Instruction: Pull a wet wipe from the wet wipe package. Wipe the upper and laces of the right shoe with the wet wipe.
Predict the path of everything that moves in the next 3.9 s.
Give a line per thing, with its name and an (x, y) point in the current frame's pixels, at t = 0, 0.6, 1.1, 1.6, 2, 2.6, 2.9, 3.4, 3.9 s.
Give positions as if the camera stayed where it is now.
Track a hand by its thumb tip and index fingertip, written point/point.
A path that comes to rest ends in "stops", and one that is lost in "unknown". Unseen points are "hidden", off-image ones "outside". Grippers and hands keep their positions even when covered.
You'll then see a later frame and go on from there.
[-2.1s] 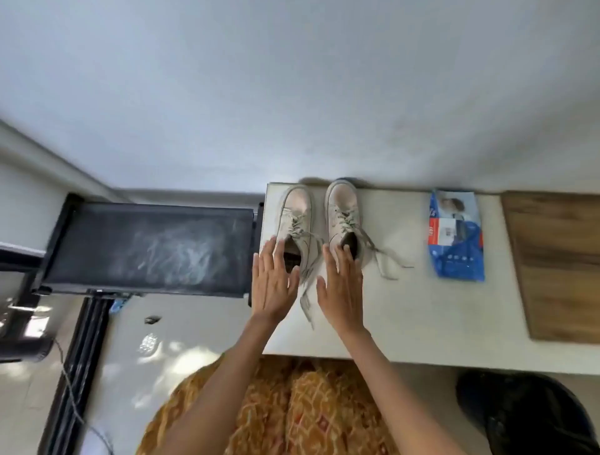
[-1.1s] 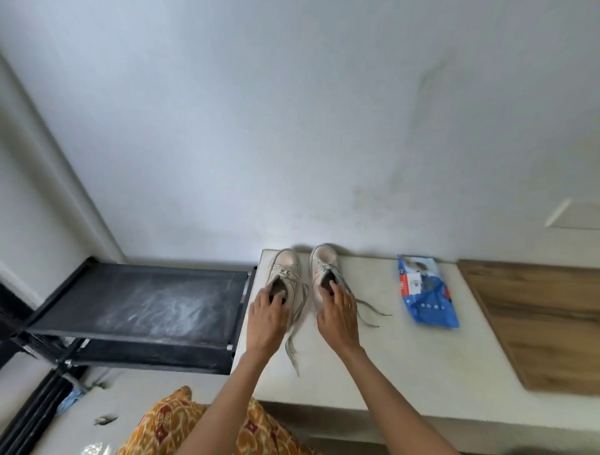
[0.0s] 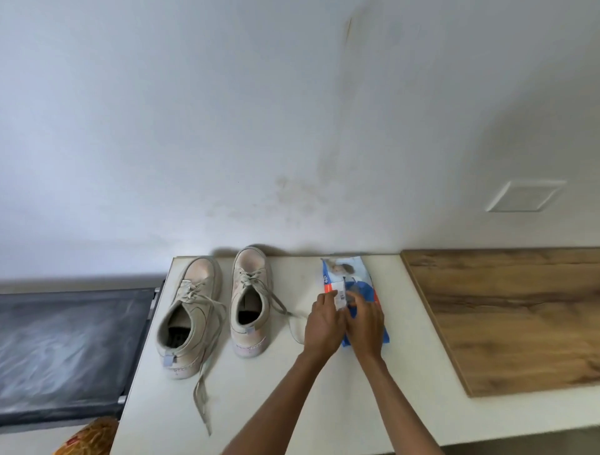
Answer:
blue wet wipe package: (352, 296) (349, 323) (353, 324) (359, 336) (358, 342) (363, 310) (367, 291) (362, 297) (362, 297)
white wet wipe: hidden hidden hidden (373, 310) (343, 319) (345, 307) (349, 283) (296, 324) (285, 300)
left hand: (340, 304)/(339, 292) (321, 319)/(325, 320) (332, 339)/(328, 309) (340, 329)/(329, 307) (335, 314)/(341, 319) (325, 325)/(328, 315) (316, 319)/(322, 309) (251, 341)/(262, 336) (278, 292)/(275, 314)
right hand: (341, 304)/(347, 295) (360, 325)/(355, 322) (355, 319)/(353, 324) (384, 304)/(382, 301) (349, 317)/(358, 295) (341, 327)/(344, 306) (348, 302)/(346, 291) (290, 324)/(298, 317) (272, 313)/(277, 302)

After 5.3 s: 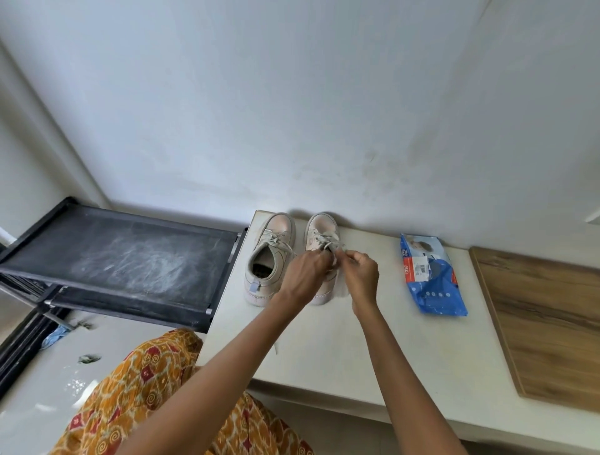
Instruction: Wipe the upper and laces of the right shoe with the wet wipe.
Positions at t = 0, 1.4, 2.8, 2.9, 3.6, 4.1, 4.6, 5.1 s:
pale pink lace-up sneaker: (322, 251) (321, 254) (320, 257) (320, 256) (318, 275) (325, 294) stops
white wet wipe: (341, 274) (340, 279) (352, 272) (350, 270) (344, 310) (324, 322) (323, 316) (319, 326)
left hand: (323, 264)/(324, 261) (331, 266)/(326, 269) (318, 264)/(319, 263) (316, 257)/(319, 258) (328, 301)/(330, 298) (312, 314)/(316, 310) stops
right hand: (337, 249)/(337, 253) (330, 259)/(322, 257) (354, 273)/(362, 259) (353, 272)/(361, 258) (356, 313)/(358, 298) (316, 332)/(317, 327) (315, 325)/(324, 319) (312, 332)/(319, 330)

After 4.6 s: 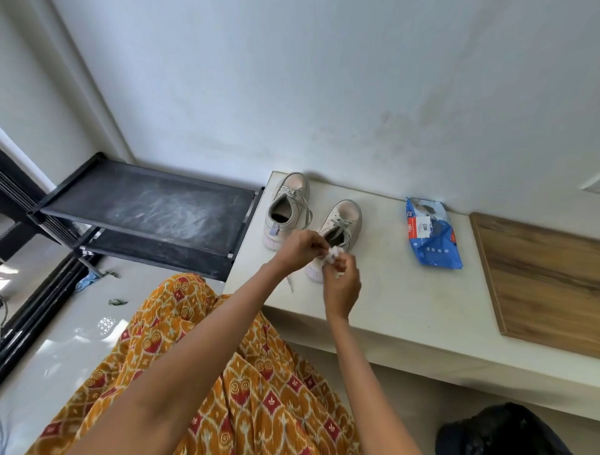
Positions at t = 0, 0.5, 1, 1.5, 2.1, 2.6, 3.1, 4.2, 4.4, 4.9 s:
pale pink lace-up sneaker: (337, 236) (337, 236) (338, 236) (338, 238) (355, 247) (335, 225) (352, 219) (342, 226) (347, 226) (347, 230)
white wet wipe: (334, 256) (330, 266) (338, 250) (330, 272) (401, 247) (338, 215) (353, 216) (350, 209) (349, 201) (353, 205)
left hand: (322, 254)/(327, 250) (323, 253)/(327, 249) (323, 253)/(327, 249) (324, 251)/(328, 249) (349, 241)/(340, 249) (326, 219)/(318, 238) (340, 209)/(342, 217) (340, 214)/(341, 227) stops
right hand: (327, 264)/(335, 259) (323, 272)/(330, 270) (332, 258)/(337, 250) (332, 280)/(332, 275) (412, 250)/(408, 236) (345, 226)/(340, 213) (357, 228)/(354, 219) (352, 215)/(352, 212) (360, 195)/(358, 198) (362, 197)/(360, 200)

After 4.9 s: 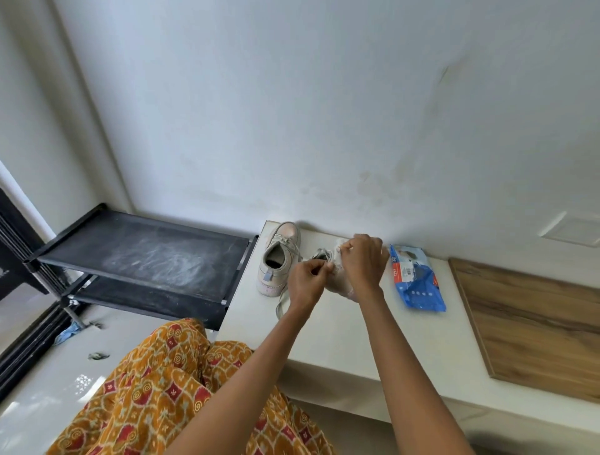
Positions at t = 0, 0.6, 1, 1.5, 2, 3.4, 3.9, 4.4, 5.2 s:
pale pink lace-up sneaker: (337, 274) (341, 272) (340, 274) (341, 277) (335, 272) (333, 271) (331, 284) (332, 297) (316, 287)
white wet wipe: (340, 251) (377, 270) (348, 269) (353, 285) (338, 279) (340, 276) (337, 283) (351, 298) (309, 306)
left hand: (330, 263)/(331, 274) (328, 260)/(331, 268) (332, 265)/(332, 276) (338, 271)/(338, 283) (328, 270)/(333, 276) (325, 265)/(328, 270) (325, 288)/(326, 288) (319, 311)/(321, 307) (285, 307)/(291, 306)
right hand: (348, 243)/(346, 247) (387, 271)/(394, 267) (356, 257)/(355, 259) (357, 292)/(354, 273) (353, 289)/(354, 268) (344, 292)/(342, 280) (339, 292)/(341, 280) (353, 305)/(353, 300) (311, 319)/(307, 305)

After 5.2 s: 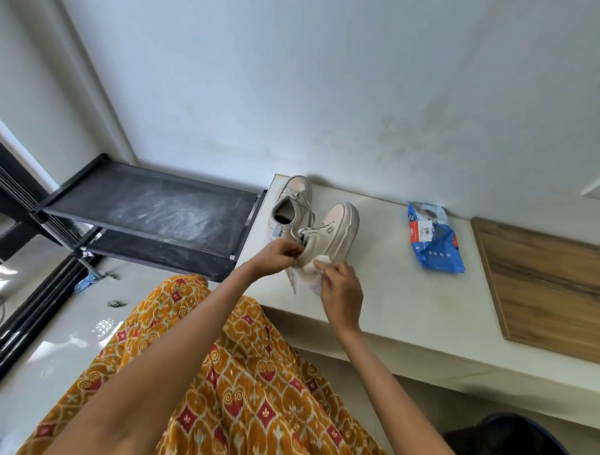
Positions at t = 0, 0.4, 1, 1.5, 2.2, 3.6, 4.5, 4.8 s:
pale pink lace-up sneaker: (328, 244) (338, 248) (343, 260) (341, 260) (339, 259) (337, 256) (347, 264) (345, 262)
white wet wipe: (320, 264) (330, 244) (370, 267) (374, 261) (354, 256) (344, 240) (369, 255) (371, 252)
left hand: (295, 263)/(302, 263) (328, 253)/(319, 256) (309, 260)/(318, 254) (322, 289)/(315, 254) (323, 286)/(329, 254) (308, 262)/(323, 250) (344, 269)/(345, 244) (338, 267)/(339, 248)
right hand: (322, 276)/(318, 263) (341, 255)/(332, 242) (377, 281)/(375, 262) (384, 271)/(380, 254) (360, 268)/(357, 256) (351, 244)/(348, 240) (380, 260)/(374, 248) (376, 255)/(377, 248)

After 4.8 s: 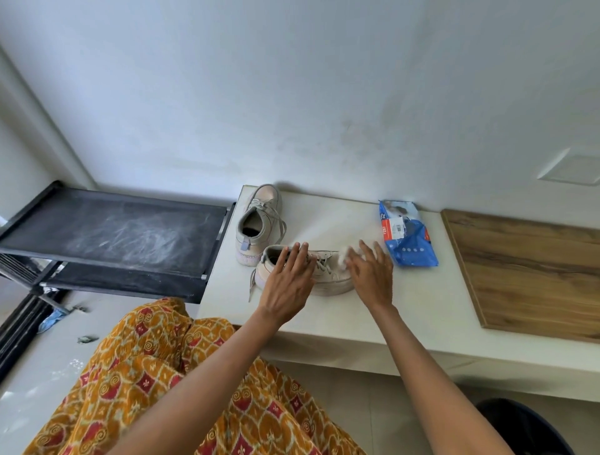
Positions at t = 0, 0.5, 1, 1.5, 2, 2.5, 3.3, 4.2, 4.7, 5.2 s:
white wet wipe: (344, 256) (337, 263) (339, 262) (338, 262) (341, 255) (330, 250) (342, 251) (332, 256) (339, 266) (347, 253)
right hand: (349, 259)/(350, 251) (337, 270)/(339, 272) (347, 266)/(347, 268) (346, 271)/(345, 274) (348, 265)/(345, 267) (336, 254)/(330, 248) (335, 266)/(342, 253) (328, 273)/(329, 260) (350, 272)/(344, 264) (358, 262)/(355, 251)

